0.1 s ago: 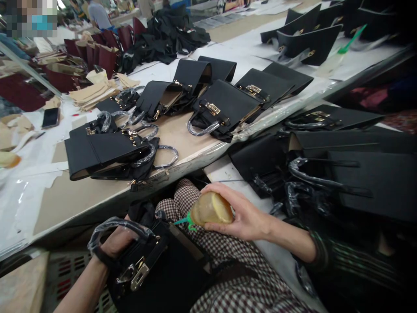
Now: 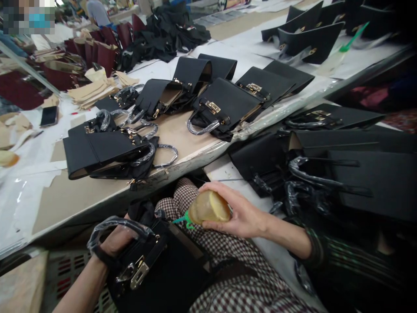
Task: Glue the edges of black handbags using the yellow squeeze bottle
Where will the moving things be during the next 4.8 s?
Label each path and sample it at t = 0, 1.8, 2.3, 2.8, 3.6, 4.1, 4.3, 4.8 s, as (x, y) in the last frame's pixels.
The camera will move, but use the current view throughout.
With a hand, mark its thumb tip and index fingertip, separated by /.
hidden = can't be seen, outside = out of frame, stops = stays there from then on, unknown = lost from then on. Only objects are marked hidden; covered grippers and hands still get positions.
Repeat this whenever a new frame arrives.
yellow squeeze bottle with green nozzle: (207, 209) (220, 234) (224, 236) (231, 208) (205, 203) (208, 208) (212, 210) (213, 217)
black handbag with wrapped handles: (156, 268) (160, 276) (158, 278) (144, 277) (156, 265) (159, 265) (160, 267) (165, 272)
left hand: (149, 225)/(147, 216) (153, 225)/(153, 213) (152, 228)/(151, 216) (132, 277)/(133, 253) (152, 292)/(149, 299) (154, 287)/(155, 291) (157, 293)/(155, 298) (165, 307)/(167, 311)
right hand: (202, 229)/(199, 193) (215, 254)/(205, 222) (219, 257)/(209, 224) (227, 207)/(224, 199) (197, 211)/(198, 191) (201, 219)/(201, 197) (206, 216)/(205, 199) (207, 221)/(208, 210)

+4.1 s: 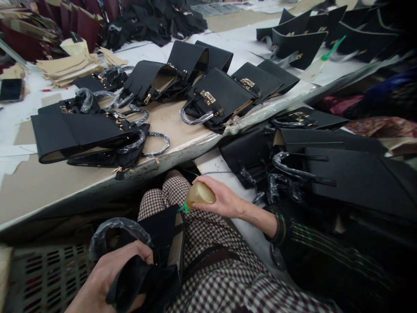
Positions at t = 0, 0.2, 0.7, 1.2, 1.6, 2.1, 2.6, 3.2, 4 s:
yellow squeeze bottle with green nozzle: (199, 196) (203, 198) (204, 204) (208, 207) (216, 224) (227, 230) (227, 218) (218, 214) (227, 232)
black handbag with wrapped handles: (149, 252) (149, 254) (154, 258) (156, 261) (157, 266) (152, 263) (159, 264) stops
left hand: (143, 273)/(144, 277) (146, 279)/(145, 284) (154, 291)/(156, 295) (158, 290)/(155, 299) (157, 287)/(155, 297) (151, 290)/(146, 297) (160, 289)/(157, 300) (160, 285)/(157, 297) (162, 286)/(159, 298)
right hand: (193, 206)/(193, 185) (197, 204)/(197, 188) (198, 208)/(199, 198) (201, 206)/(204, 199) (211, 222)/(208, 216) (225, 224)/(216, 224) (223, 218)/(220, 208) (212, 217)/(212, 203) (222, 234)/(215, 219)

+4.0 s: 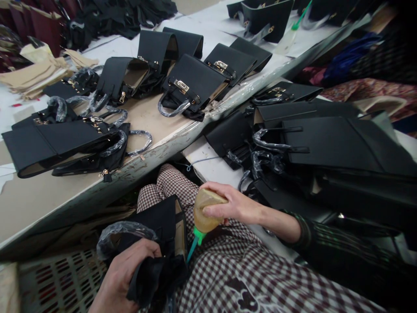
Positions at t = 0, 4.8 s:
yellow squeeze bottle with green nozzle: (208, 210) (219, 206)
right hand: (202, 212)/(199, 201) (224, 187)/(196, 199)

